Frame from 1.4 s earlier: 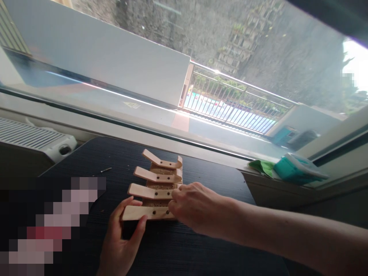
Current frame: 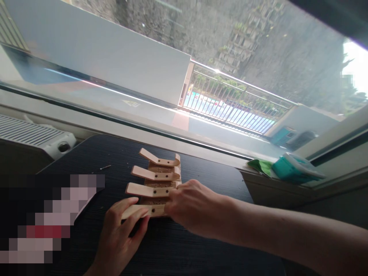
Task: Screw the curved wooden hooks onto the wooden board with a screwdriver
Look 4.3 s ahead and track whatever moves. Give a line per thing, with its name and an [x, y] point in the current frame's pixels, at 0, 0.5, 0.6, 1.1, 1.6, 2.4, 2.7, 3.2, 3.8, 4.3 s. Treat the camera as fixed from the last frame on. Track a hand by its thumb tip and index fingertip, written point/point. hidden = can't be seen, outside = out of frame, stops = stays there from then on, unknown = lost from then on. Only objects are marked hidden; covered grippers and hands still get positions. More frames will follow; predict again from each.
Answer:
wooden board with four curved hooks: [158, 185] [157, 183] [158, 183] [158, 184] [164, 175] stops
black-handled screwdriver: [174, 205] [172, 202] [172, 202] [172, 201] [174, 191] [177, 192] stops
left hand: [143, 213]/[147, 209] [144, 212]/[147, 208] [144, 212]/[147, 208] [144, 213]/[148, 210] [150, 198]/[159, 194] [162, 198]/[164, 200] stops
right hand: [174, 206]/[181, 218] [175, 204]/[179, 213] [175, 204]/[178, 213] [173, 204]/[178, 211] [172, 191]/[176, 198] [175, 195]/[175, 200] [171, 192]/[175, 197] [173, 193]/[176, 200] [175, 191]/[177, 197] [174, 195]/[178, 203]

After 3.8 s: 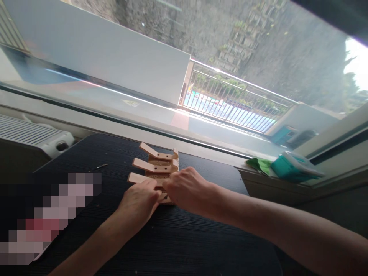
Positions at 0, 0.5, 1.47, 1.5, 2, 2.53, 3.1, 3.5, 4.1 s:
right hand: [170, 188]/[172, 195] [169, 193]/[172, 201] [174, 190]/[179, 194] [174, 190]/[179, 194] [168, 192]/[173, 203] unknown

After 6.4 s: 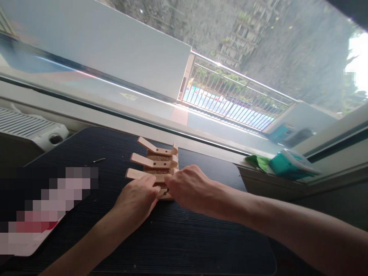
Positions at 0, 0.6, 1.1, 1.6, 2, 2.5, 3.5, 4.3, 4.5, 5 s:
right hand: [170, 185]/[171, 192] [166, 187]/[172, 196] [170, 189]/[170, 194] [170, 187]/[175, 191] [170, 187]/[171, 192] [177, 184]/[178, 191] [177, 184]/[181, 192] [175, 185]/[177, 191] [173, 183]/[175, 188] [168, 186]/[169, 195]

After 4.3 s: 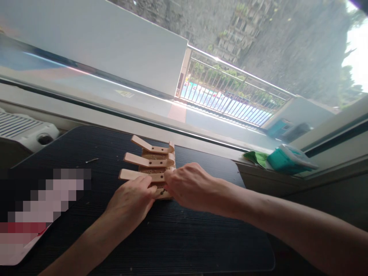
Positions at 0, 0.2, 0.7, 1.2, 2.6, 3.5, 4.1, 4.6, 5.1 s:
right hand: [172, 185]/[173, 191] [169, 183]/[172, 188] [164, 187]/[165, 195] [170, 184]/[173, 190] [167, 186]/[173, 193] [169, 184]/[171, 193] [167, 188]/[167, 196] [170, 182]/[173, 189] [167, 192]/[167, 199]

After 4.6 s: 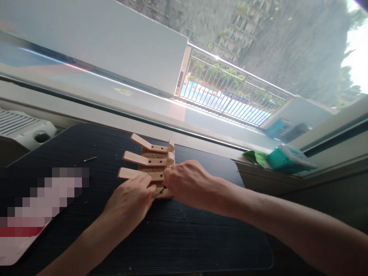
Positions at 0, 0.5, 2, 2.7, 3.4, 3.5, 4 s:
right hand: [170, 182]/[172, 188] [167, 191]/[167, 198] [169, 180]/[173, 184] [169, 180]/[174, 184] [165, 187]/[167, 196] [167, 185]/[170, 191] [166, 182]/[169, 190]

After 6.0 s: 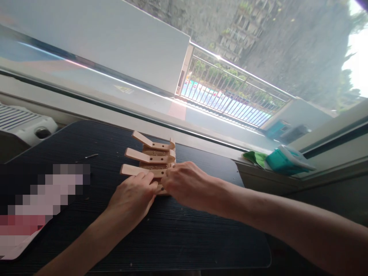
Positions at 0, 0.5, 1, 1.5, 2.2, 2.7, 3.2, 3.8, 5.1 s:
wooden board with four curved hooks: [155, 167] [155, 167] [154, 167] [154, 167] [155, 168] [157, 167] [161, 173] [152, 175] [156, 194]
black-handled screwdriver: [168, 184] [168, 187] [170, 183] [179, 178] [191, 172] [178, 181] [199, 185] [183, 200] [212, 210]
left hand: [150, 190]/[155, 192] [150, 191]/[155, 192] [150, 191]/[155, 192] [149, 191]/[155, 191] [153, 195]/[157, 189] [160, 192]/[162, 189] [157, 181]/[154, 185] [162, 159]/[160, 155] unknown
right hand: [169, 183]/[172, 192] [165, 185]/[169, 194] [171, 186]/[176, 191] [163, 186]/[167, 195] [197, 178]/[188, 173] [178, 188]/[174, 180] [196, 186]/[192, 182] [180, 205]/[175, 201] [197, 198]/[195, 184]

